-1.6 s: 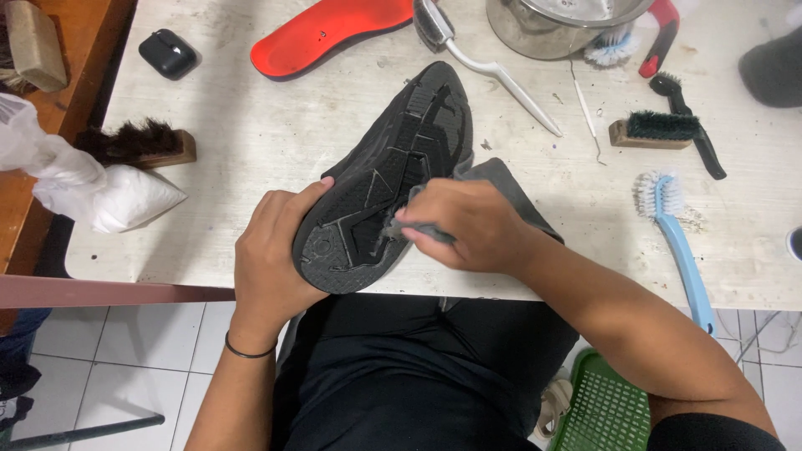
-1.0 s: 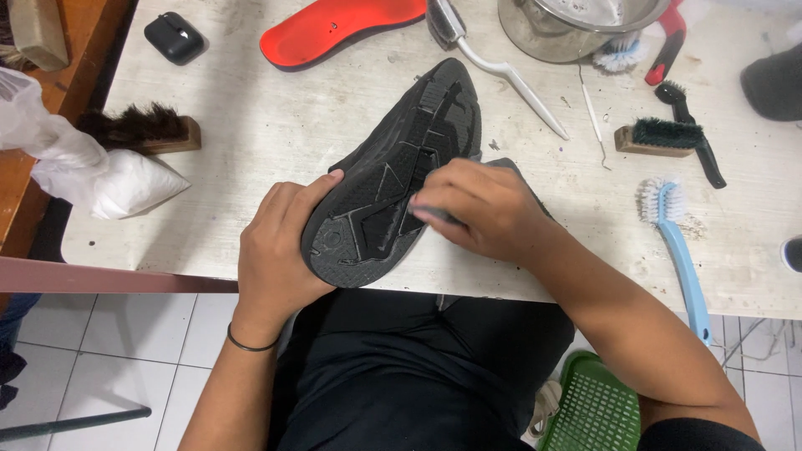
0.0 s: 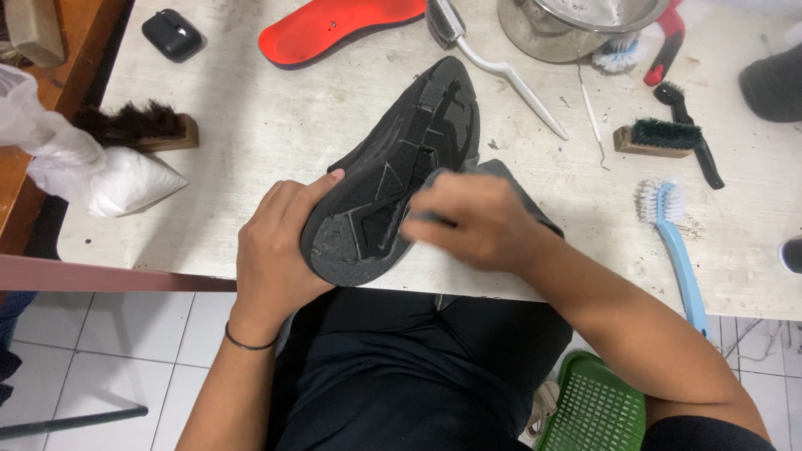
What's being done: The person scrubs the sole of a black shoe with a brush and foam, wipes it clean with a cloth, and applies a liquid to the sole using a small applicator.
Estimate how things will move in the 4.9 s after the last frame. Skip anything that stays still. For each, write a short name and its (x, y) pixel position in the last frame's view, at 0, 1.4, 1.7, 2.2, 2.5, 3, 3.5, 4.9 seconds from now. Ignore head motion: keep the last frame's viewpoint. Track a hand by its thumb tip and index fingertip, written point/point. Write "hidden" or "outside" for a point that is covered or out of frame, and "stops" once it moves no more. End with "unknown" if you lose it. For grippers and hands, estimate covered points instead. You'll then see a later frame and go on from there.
black shoe: (393, 170) (388, 169) (386, 167) (388, 169) (389, 170) (389, 164) (391, 163) (410, 161)
dark grey cloth: (491, 195) (486, 197) (494, 193) (479, 200) (488, 199) (493, 198) (490, 207) (478, 231)
left hand: (368, 246)/(339, 177) (363, 234)/(328, 172) (363, 237)/(329, 172) (362, 237)/(328, 175) (365, 237)/(329, 176) (372, 235)/(331, 175) (374, 236)/(332, 174) (391, 236)/(363, 180)
right hand: (414, 222)/(405, 232) (422, 231)/(420, 229) (425, 236)/(427, 231) (412, 232)/(412, 235) (424, 196)/(424, 194) (412, 220)/(411, 217) (403, 237)/(402, 238) (399, 234)/(399, 236)

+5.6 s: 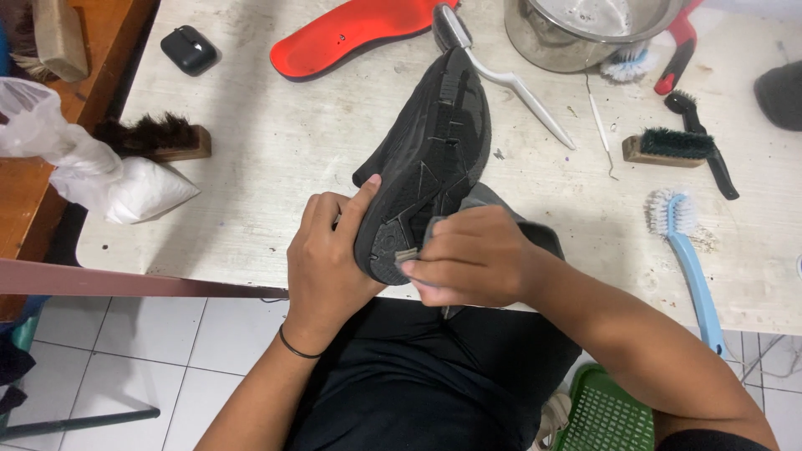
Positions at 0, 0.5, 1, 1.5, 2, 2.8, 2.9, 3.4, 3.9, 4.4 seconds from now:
black shoe: (424, 165) (422, 164) (423, 166) (425, 167) (427, 168) (427, 171) (426, 172) (425, 172) (427, 172) (400, 185)
dark grey cloth: (491, 228) (486, 229) (475, 241) (487, 238) (470, 236) (480, 243) (479, 244) (471, 240) (471, 231) (533, 200)
left hand: (404, 243)/(376, 181) (405, 245)/(375, 181) (402, 243)/(376, 182) (403, 243)/(380, 184) (404, 244)/(383, 186) (405, 245)/(381, 190) (405, 245)/(382, 190) (403, 244)/(383, 191) (402, 244)/(382, 192) (364, 247)/(342, 178)
right hand: (410, 270)/(414, 277) (414, 268)/(418, 269) (428, 252)/(426, 258) (418, 234)/(422, 244) (403, 266)/(420, 276) (434, 248)/(456, 250) (431, 232)/(444, 238) (408, 242)/(413, 235) (407, 238)/(407, 235) (565, 118)/(555, 117)

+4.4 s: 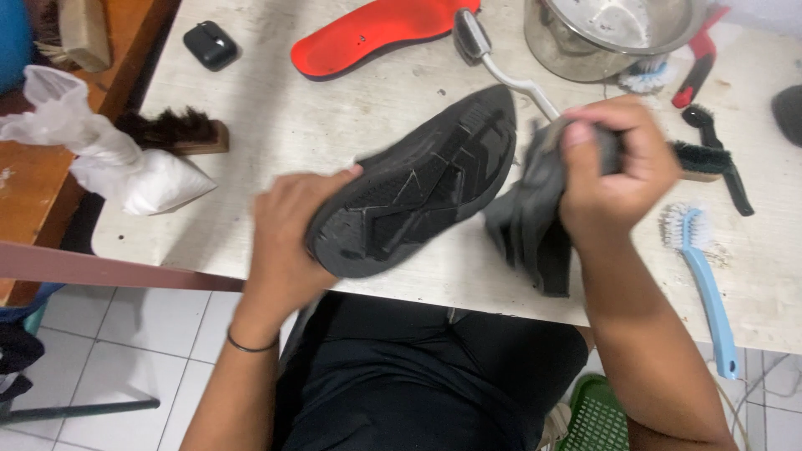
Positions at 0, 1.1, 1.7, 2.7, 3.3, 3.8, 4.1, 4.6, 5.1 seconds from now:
dark grey cloth: (546, 203) (540, 211) (470, 205) (483, 209) (492, 218) (487, 205) (468, 208) (463, 212) (463, 216)
left hand: (376, 243)/(357, 173) (366, 260)/(327, 166) (385, 271)/(351, 194) (382, 277)/(363, 209) (383, 281)/(362, 209) (385, 271)/(358, 204) (384, 278)/(360, 207) stops
right hand: (582, 122)/(572, 121) (540, 185)/(546, 152) (427, 212)/(401, 201) (447, 191)/(425, 202) (436, 208)/(416, 216) (483, 180)/(453, 179) (425, 197)/(434, 191) (421, 198)/(433, 198) (421, 200)/(428, 207)

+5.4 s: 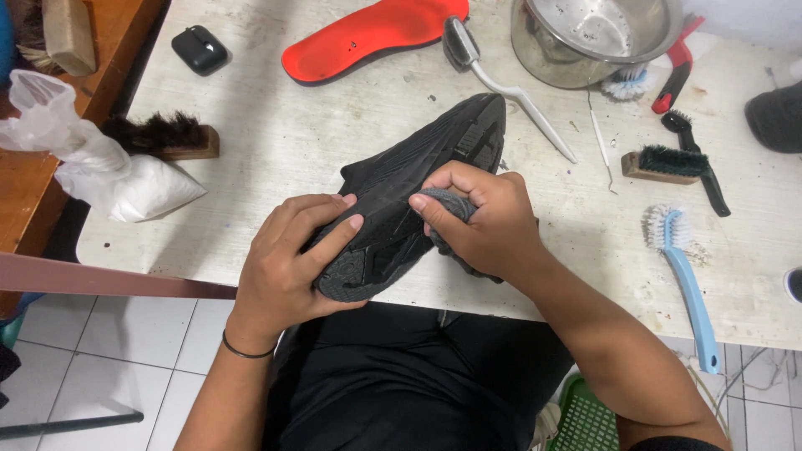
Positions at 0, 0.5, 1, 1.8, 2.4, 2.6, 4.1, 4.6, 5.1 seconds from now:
dark grey cloth: (456, 219) (462, 228) (461, 206) (460, 229) (477, 235) (480, 235) (432, 272) (434, 272) (443, 271)
left hand: (378, 285)/(360, 218) (379, 282)/(356, 212) (384, 279)/(346, 197) (388, 280)/(356, 201) (391, 280)/(364, 198) (391, 279)/(364, 198) (398, 286)/(363, 205) (401, 293)/(365, 209) (401, 293)/(363, 209)
right hand: (416, 196)/(427, 207) (417, 204)/(434, 217) (411, 194)/(416, 191) (381, 226)/(388, 223) (369, 222)/(366, 231) (361, 225)/(355, 234) (383, 241)/(385, 237) (380, 243)/(385, 246) (374, 247)/(383, 252)

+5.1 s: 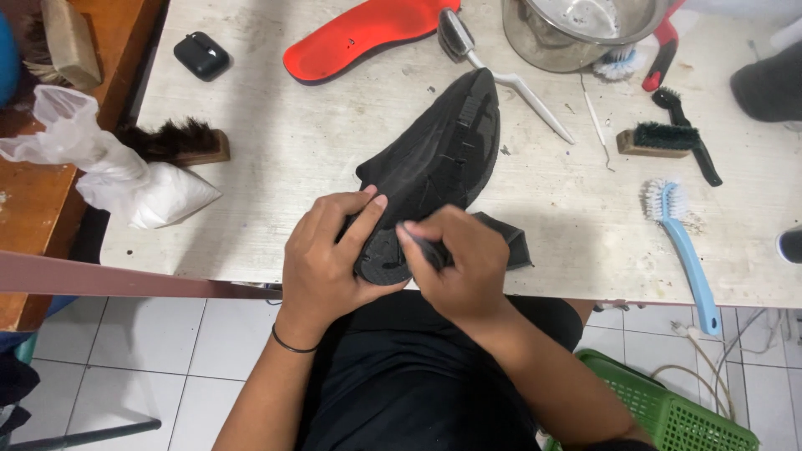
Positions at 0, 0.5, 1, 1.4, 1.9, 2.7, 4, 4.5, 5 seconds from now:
black shoe: (429, 173) (424, 170) (431, 177) (413, 164) (416, 162) (427, 153) (422, 153) stops
dark grey cloth: (466, 246) (458, 249) (443, 256) (435, 265) (451, 251) (478, 243) (483, 235) (478, 236) (472, 239)
left hand: (423, 272)/(384, 192) (414, 259)/(368, 180) (421, 266)/(383, 195) (410, 255)/(360, 175) (415, 255)/(368, 176) (417, 246)/(372, 167) (420, 249)/(369, 172) stops
right hand: (398, 228)/(408, 232) (428, 225)/(435, 219) (416, 225)/(421, 224) (408, 239)/(423, 238) (390, 238)/(401, 246) (422, 237)/(426, 237) (407, 238)/(409, 248) (397, 232)/(399, 239) (395, 231)/(399, 245)

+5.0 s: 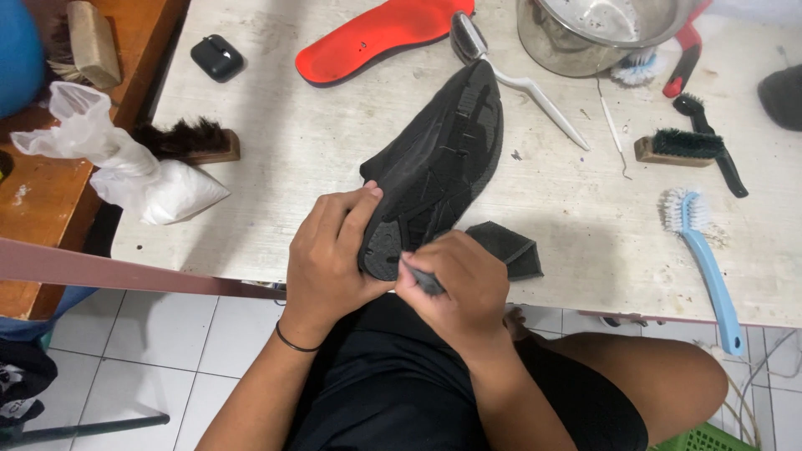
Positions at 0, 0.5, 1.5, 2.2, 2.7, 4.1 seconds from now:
black shoe: (431, 168) (434, 168) (437, 141) (437, 146) (429, 154) (477, 192)
dark grey cloth: (482, 257) (493, 258) (532, 260) (531, 260) (528, 262) (550, 246)
left hand: (432, 266)/(384, 188) (427, 262)/(381, 184) (408, 185)/(361, 135) (376, 121)/(362, 113) (457, 132)/(434, 115) (498, 187)/(492, 138)
right hand: (404, 247)/(408, 261) (418, 252)/(425, 261) (547, 220)/(549, 225) (542, 215)/(547, 221) (541, 219)/(542, 223) (470, 235)/(475, 245)

